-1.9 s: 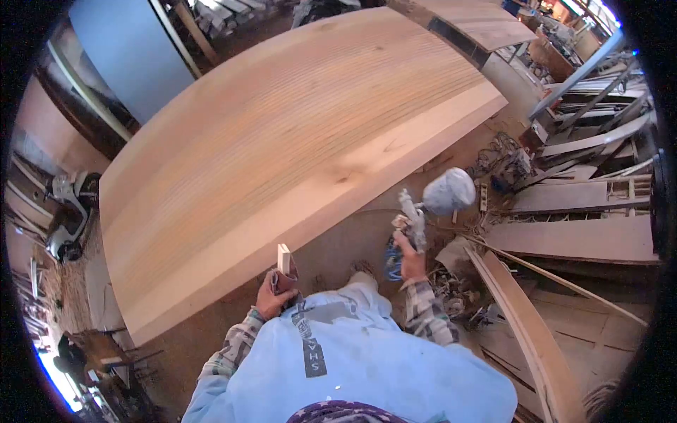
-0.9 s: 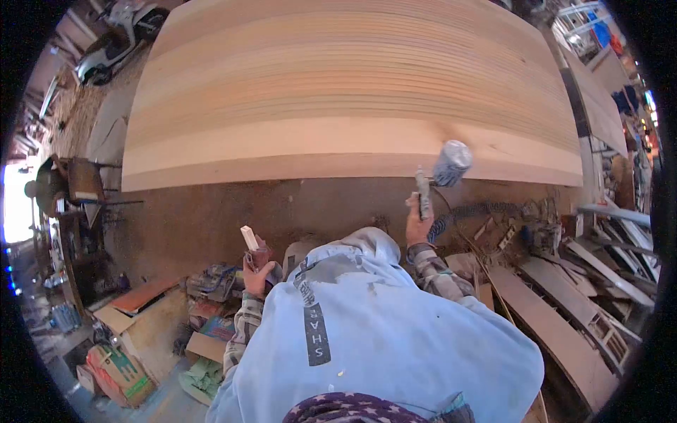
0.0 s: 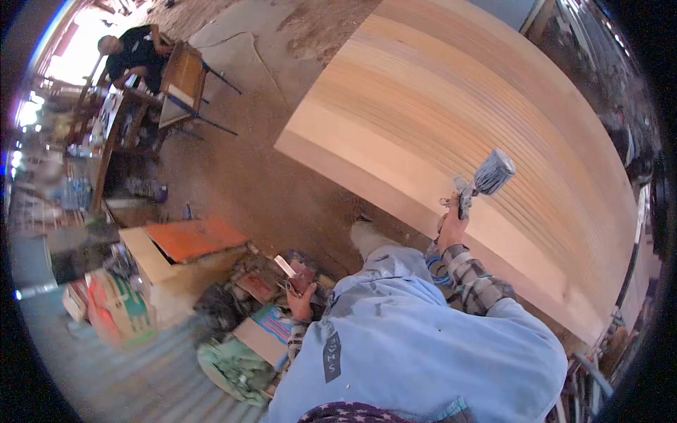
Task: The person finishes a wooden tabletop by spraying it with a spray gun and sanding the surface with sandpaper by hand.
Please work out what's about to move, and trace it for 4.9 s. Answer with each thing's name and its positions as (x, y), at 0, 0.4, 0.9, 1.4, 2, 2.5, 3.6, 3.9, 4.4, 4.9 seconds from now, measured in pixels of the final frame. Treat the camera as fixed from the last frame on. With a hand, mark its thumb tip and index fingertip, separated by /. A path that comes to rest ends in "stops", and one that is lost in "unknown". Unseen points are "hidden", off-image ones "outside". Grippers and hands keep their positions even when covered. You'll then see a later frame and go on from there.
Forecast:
paint-caked spray gun with cup: (473, 191) (449, 166) (380, 143) (415, 74) (452, 27) (469, 5) (551, 36) (582, 79) (569, 101) (478, 120)
blue coiled air hose: (439, 271) (431, 274) (412, 282) (326, 128) hidden hidden (457, 3) (465, 31) (456, 35) (387, 53)
bundle of sandpaper pieces with a wooden block: (297, 276) (250, 225) (187, 155) (205, 111) (263, 3) outside outside outside outside outside
left hand: (314, 286)/(300, 275) (265, 232)/(251, 222) (194, 170)/(195, 154) (209, 124)/(208, 110) (265, 12)/(267, 5) outside outside outside outside outside
right hand: (457, 194)/(450, 198) (430, 175)/(427, 176) (346, 148)/(351, 152) (389, 63)/(396, 76) (430, 18)/(437, 29) outside/(453, 8) (546, 22)/(533, 24) (578, 62)/(573, 69) (565, 87)/(562, 91) (482, 103)/(464, 99)

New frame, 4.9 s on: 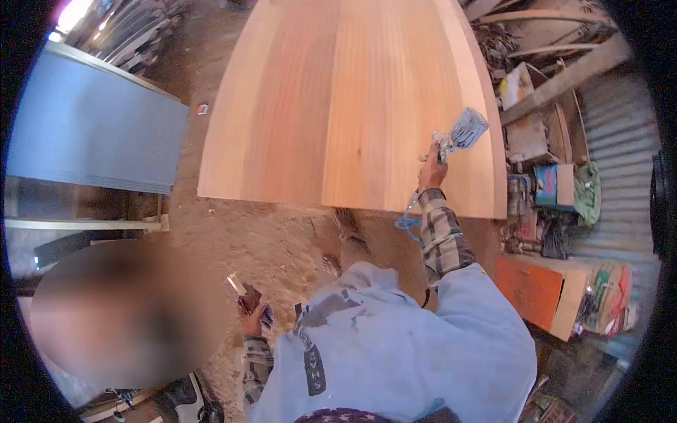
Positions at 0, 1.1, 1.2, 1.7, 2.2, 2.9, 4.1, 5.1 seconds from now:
paint-caked spray gun with cup: (451, 144) (446, 191) (434, 184) (418, 140) (437, 193) (505, 118) (320, 107) hidden
blue coiled air hose: (407, 223) (517, 210) (515, 212) (507, 219) (497, 227) (528, 141) (448, 130) outside
bundle of sandpaper pieces with a wooden block: (248, 298) (400, 255) (390, 260) (352, 274) (351, 252) (453, 185) (487, 212) (450, 153)
left hand: (265, 306)/(253, 293) (418, 265)/(403, 254) (409, 273)/(394, 262) (371, 283)/(356, 274) (368, 262)/(353, 253) (473, 193)/(456, 186) (497, 200)/(484, 211) (461, 148)/(447, 154)
right hand: (436, 143)/(428, 156) (454, 215)/(454, 208) (440, 206)/(439, 203) (410, 157)/(410, 161) (443, 211)/(443, 207) (506, 135)/(504, 130) (332, 119)/(332, 125) outside

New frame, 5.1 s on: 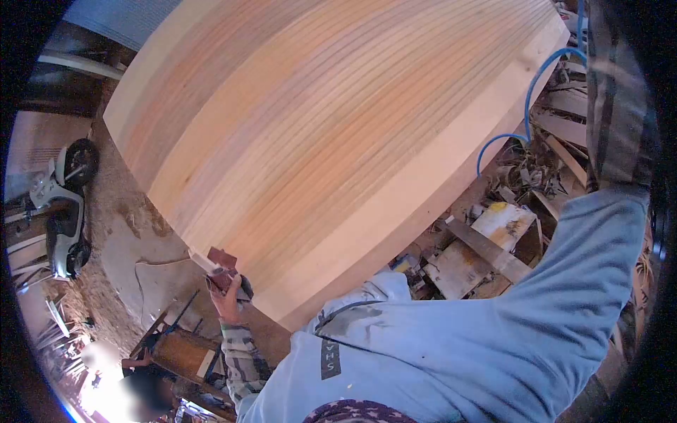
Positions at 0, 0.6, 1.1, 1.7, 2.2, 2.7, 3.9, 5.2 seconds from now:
paint-caked spray gun with cup: hidden (231, 37) (257, 22) (588, 275) hidden hidden outside (480, 130)
blue coiled air hose: (526, 132) (294, 124) (412, 204) (527, 302) (566, 375) (618, 271) (501, 125) (443, 222)
bundle of sandpaper pieces with a wooden block: (221, 273) (237, 299) (244, 303) (247, 304) (247, 306) (238, 305) (251, 274) (257, 273)
left hand: (238, 279)/(223, 270) (257, 303)/(240, 297) (260, 306)/(249, 302) (264, 314)/(250, 302) (264, 315)/(250, 303) (259, 312)/(241, 300) (271, 277)/(254, 269) (278, 283)/(264, 273)
right hand: outside (224, 55)/(233, 69) (252, 45)/(257, 48) (567, 298)/(574, 284) unknown

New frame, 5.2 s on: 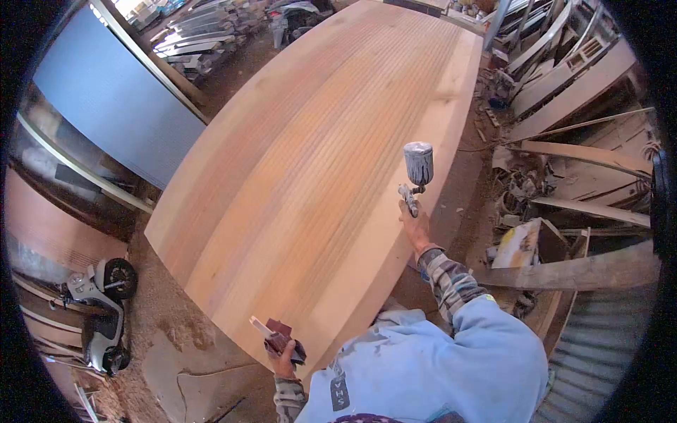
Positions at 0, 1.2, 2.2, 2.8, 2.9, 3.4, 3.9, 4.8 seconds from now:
paint-caked spray gun with cup: (414, 188) (236, 135) (266, 92) outside outside hidden hidden (312, 83)
blue coiled air hose: (415, 270) hidden (355, 169) (389, 88) (422, 101) (512, 107) (270, 62) (432, 120)
bundle of sandpaper pieces with a wooden block: (276, 337) (275, 322) (278, 288) (274, 283) (275, 278) (289, 253) (285, 321) (297, 309)
left hand: (293, 343)/(282, 338) (292, 320)/(276, 321) (296, 288)/(285, 290) (292, 285)/(278, 283) (293, 282)/(280, 278) (304, 260)/(292, 253) (303, 319)/(287, 318) (318, 308)/(303, 310)
right hand: (402, 202)/(405, 209) (229, 148)/(235, 153) (259, 100)/(262, 105) (314, 10)/(320, 9) outside unknown

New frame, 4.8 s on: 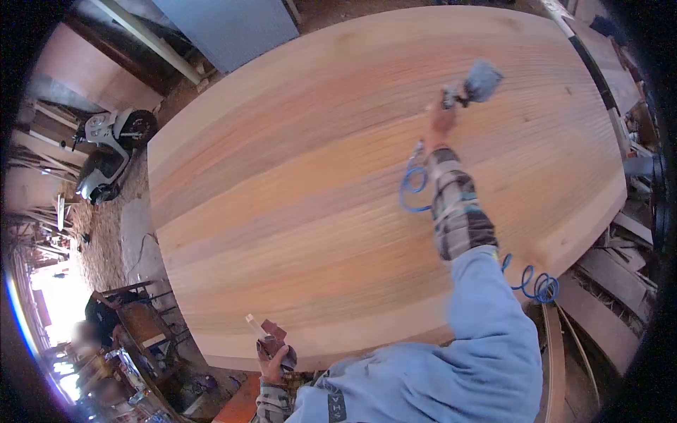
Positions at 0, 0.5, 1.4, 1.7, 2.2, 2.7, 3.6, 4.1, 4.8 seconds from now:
paint-caked spray gun with cup: (462, 95) (420, 53) (502, 120) (516, 116) (509, 124) (504, 129) (433, 162) (429, 162) (436, 163)
blue coiled air hose: (529, 281) (533, 262) (561, 287) (561, 282) (557, 288) (560, 271) (518, 244) (496, 248) (496, 249)
bundle of sandpaper pieces with a wooden block: (270, 337) (276, 334) (397, 272) stops
folded piece of reddish-brown sandpaper: hidden hidden hidden (373, 259) (366, 264) (338, 227) (288, 130) (361, 107) (337, 112)
left hand: (287, 352)/(275, 341) (291, 341)/(271, 332) (393, 293)/(393, 250) (351, 258)/(339, 236) (356, 259)/(350, 253) (331, 237)/(329, 232) (282, 139)/(285, 129) (352, 115)/(355, 106) (339, 128)/(343, 120)
right hand: (439, 91)/(446, 92) (405, 57)/(406, 60) (493, 127)/(486, 136) (502, 127)/(494, 135) (494, 141)/(488, 149) (497, 146)/(487, 152) (432, 193)/(428, 189) (429, 190)/(426, 188) (436, 187)/(433, 185)

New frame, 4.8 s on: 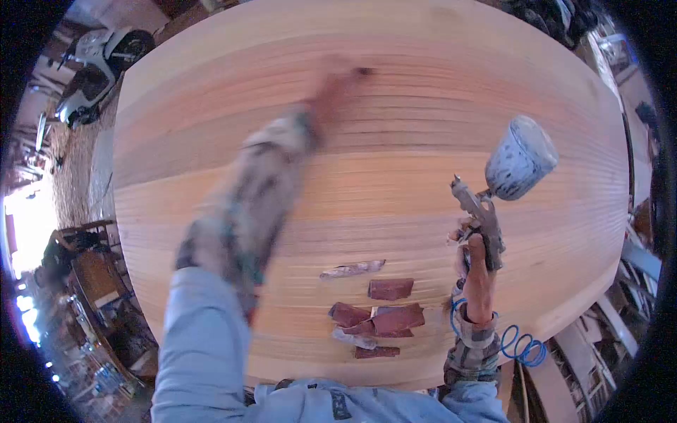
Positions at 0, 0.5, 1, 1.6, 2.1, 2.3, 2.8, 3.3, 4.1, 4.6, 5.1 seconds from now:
paint-caked spray gun with cup: (483, 198) (484, 199) (477, 197) (454, 205) (408, 202) (405, 203) (378, 212) (373, 264) (406, 281) (389, 286) (402, 281)
blue coiled air hose: (516, 344) (517, 337) (522, 342) (477, 367) (435, 378) (438, 376) (448, 389) (468, 416) (437, 419) outside (433, 420)
folded piece of reddish-brown sandpaper: (360, 73) (457, 86) (412, 74) (274, 88) (162, 126) (181, 118) (164, 129) (261, 115) (200, 151) (285, 135) (273, 144)
left hand: (356, 95)/(364, 86) (437, 88)/(442, 81) (406, 79)/(405, 72) (269, 99)/(274, 86) (165, 135)/(163, 123) (181, 124)/(184, 115) (204, 125)/(207, 113) (245, 125)/(246, 110) (198, 154)/(204, 145) (272, 153)/(277, 132) (268, 152)/(276, 141)
right hand: (475, 233)/(467, 224) (478, 231)/(466, 223) (468, 234)/(460, 224) (444, 246)/(438, 232) (399, 254)/(404, 235) (399, 255)/(401, 240) (363, 266)/(361, 250) (360, 313)/(364, 297) (399, 323)/(396, 305) (384, 328)/(384, 310) (395, 327)/(394, 306)

